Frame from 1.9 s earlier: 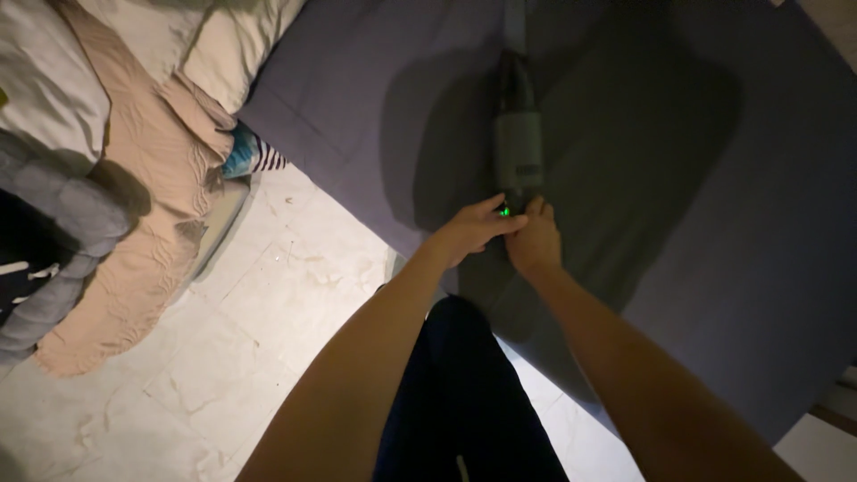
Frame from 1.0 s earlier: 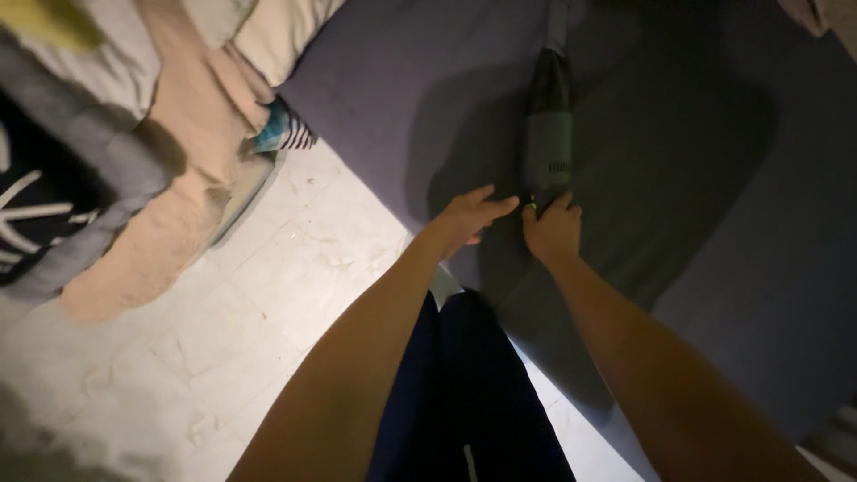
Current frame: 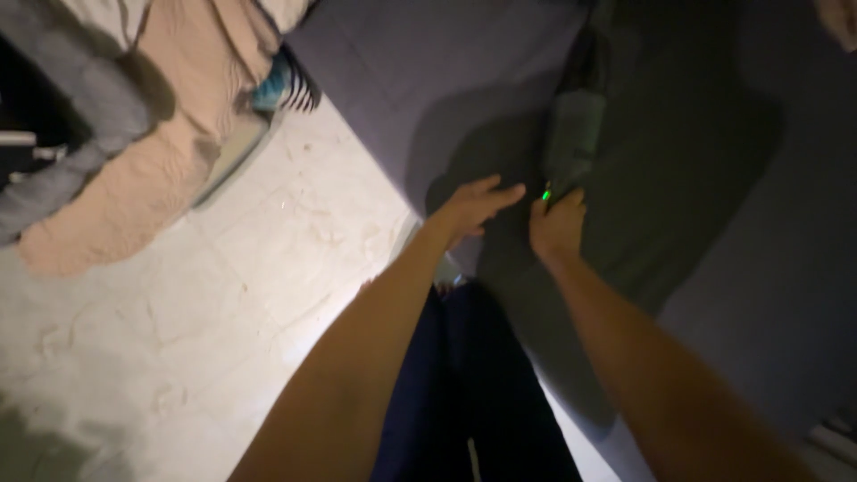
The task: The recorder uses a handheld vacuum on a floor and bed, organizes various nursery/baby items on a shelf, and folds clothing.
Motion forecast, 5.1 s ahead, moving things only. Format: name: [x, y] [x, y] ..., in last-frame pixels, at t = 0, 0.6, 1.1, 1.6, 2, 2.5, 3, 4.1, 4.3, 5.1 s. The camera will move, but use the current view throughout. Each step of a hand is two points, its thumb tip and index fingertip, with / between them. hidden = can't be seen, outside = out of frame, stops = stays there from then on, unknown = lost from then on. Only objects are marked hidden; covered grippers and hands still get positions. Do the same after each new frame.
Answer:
grey handheld vacuum: [576, 123] [592, 121] [617, 124] [621, 140] [618, 139] [607, 139] [584, 136] hidden hidden hidden
left hand: [520, 193]/[493, 182] [565, 196]/[527, 190] [611, 208]/[584, 198] [611, 228]/[590, 213] [610, 227]/[585, 212] [604, 229]/[575, 212] [580, 216]/[539, 202] [100, 443]/[120, 450] outside outside
right hand: [541, 199]/[576, 193] [568, 186]/[576, 201] [595, 195]/[591, 210] [601, 209]/[596, 222] [595, 210]/[592, 224] [586, 208]/[583, 226] [573, 214]/[603, 198] [255, 351]/[260, 305] [129, 438]/[140, 387] outside

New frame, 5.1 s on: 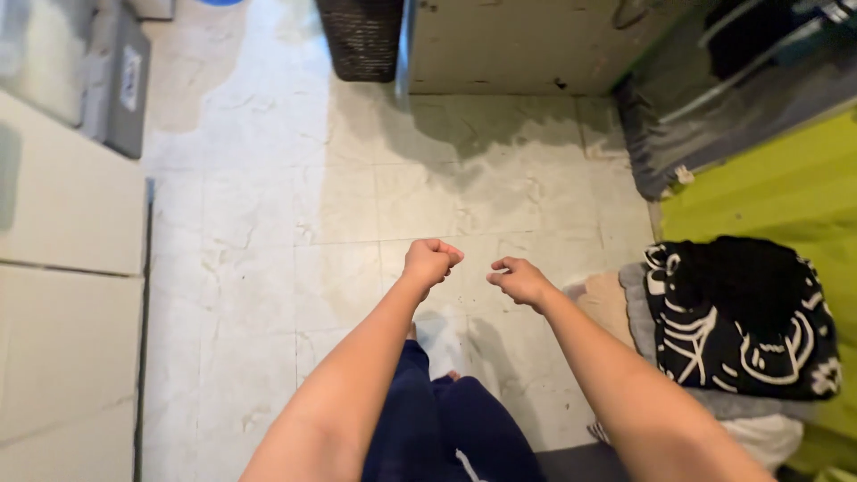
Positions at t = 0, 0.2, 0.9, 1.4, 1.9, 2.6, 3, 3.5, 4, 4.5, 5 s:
left hand: [457, 260]/[457, 260] [431, 256]/[429, 258] [347, 263]/[342, 278] [260, 389]/[252, 383] outside outside outside outside outside outside outside
right hand: [488, 279]/[493, 270] [463, 272]/[468, 262] [364, 234]/[374, 230] [224, 339]/[247, 318] outside outside outside outside outside outside outside

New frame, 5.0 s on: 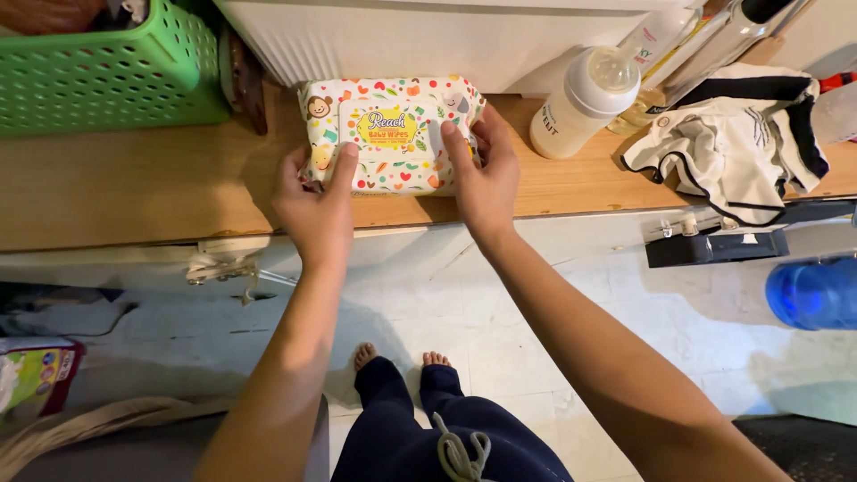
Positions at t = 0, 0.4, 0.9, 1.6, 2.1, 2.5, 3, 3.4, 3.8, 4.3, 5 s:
colorful baby wipes pack: [391, 133] [381, 141] [361, 151] [213, 190] [265, 178] [262, 180] [204, 125] outside outside outside outside
brown leather pouch: [51, 13] [51, 13] [51, 13] [51, 13] [51, 13] outside outside outside outside outside outside
left hand: [347, 146]/[316, 142] [334, 156]/[312, 149] [301, 170]/[272, 149] [65, 159]/[73, 173] [80, 23]/outside outside outside outside outside outside [148, 72]/[73, 1]
right hand: [446, 127]/[468, 106] [435, 135]/[480, 116] [387, 149]/[429, 132] [220, 248]/[216, 192] [281, 205]/[272, 172] [277, 207]/[279, 167] [223, 167]/[229, 127] outside outside [82, 6]/outside [202, 167]/[143, 76]

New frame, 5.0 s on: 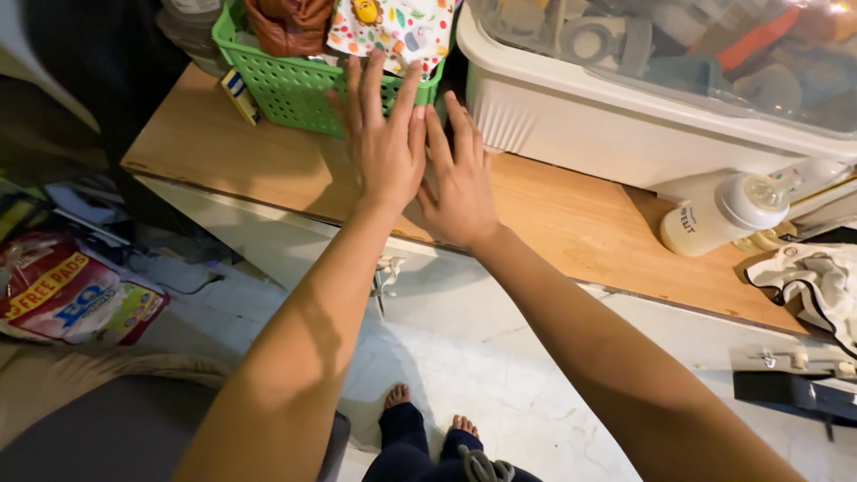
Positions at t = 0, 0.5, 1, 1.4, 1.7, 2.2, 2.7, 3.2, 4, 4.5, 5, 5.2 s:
Avent baby bottle with milk: [720, 216] [720, 216] [720, 216] [728, 213] [794, 251] outside outside outside hidden hidden hidden hidden
left hand: [418, 105]/[409, 57] [460, 143]/[447, 90] [568, 218]/[570, 174] [621, 232]/[632, 184] [673, 255]/[693, 212] outside outside outside outside outside outside outside
right hand: [418, 174]/[429, 108] [500, 211]/[498, 162] [698, 206]/[778, 210] [689, 218]/[760, 207] [745, 252]/[840, 252] outside outside outside outside outside outside outside

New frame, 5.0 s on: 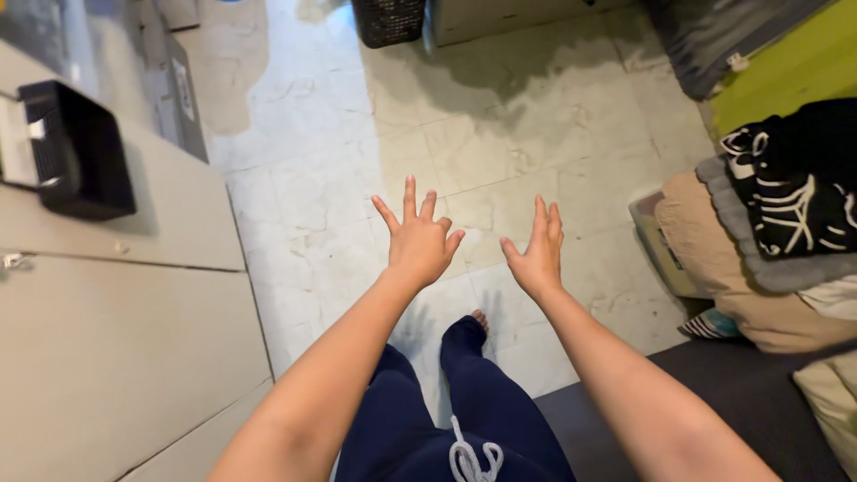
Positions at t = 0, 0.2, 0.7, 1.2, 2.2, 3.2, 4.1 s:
plain black garment: [810, 139] [810, 139] [810, 139] [810, 139] [810, 139] outside outside
left hand: [460, 235]/[443, 235] [512, 221]/[495, 218] [653, 193]/[645, 173] [769, 168]/[796, 126] [783, 153]/[797, 142] outside outside
right hand: [503, 241]/[541, 196] [554, 235]/[597, 193] [683, 238]/[744, 214] [771, 240]/[843, 235] [781, 176]/[792, 176] outside outside

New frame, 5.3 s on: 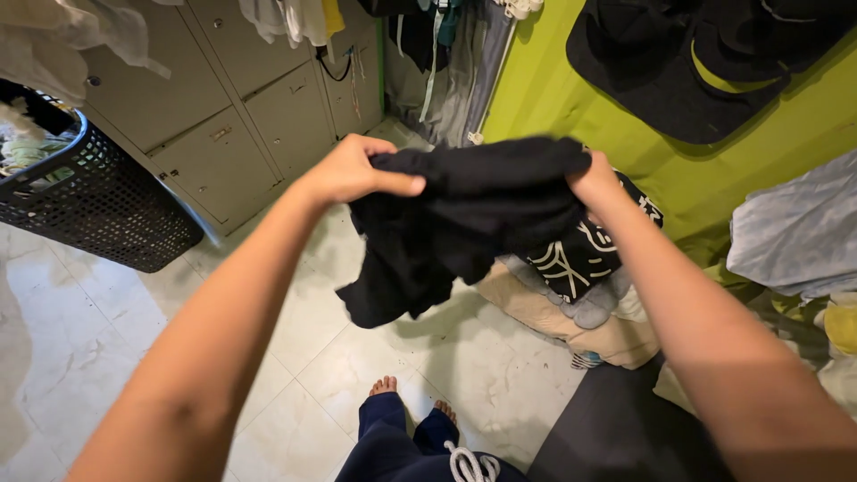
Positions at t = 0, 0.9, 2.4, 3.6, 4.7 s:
plain black garment: [455, 214] [450, 209] [439, 218] [424, 166] [454, 191]
left hand: [410, 179]/[407, 172] [381, 159]/[390, 176] [426, 169]/[453, 175] [320, 210]/[403, 182] [407, 179]/[447, 168]
right hand: [559, 152]/[553, 156] [521, 149]/[508, 159] [462, 209]/[438, 195] [491, 122]/[423, 124] [489, 220]/[490, 210]

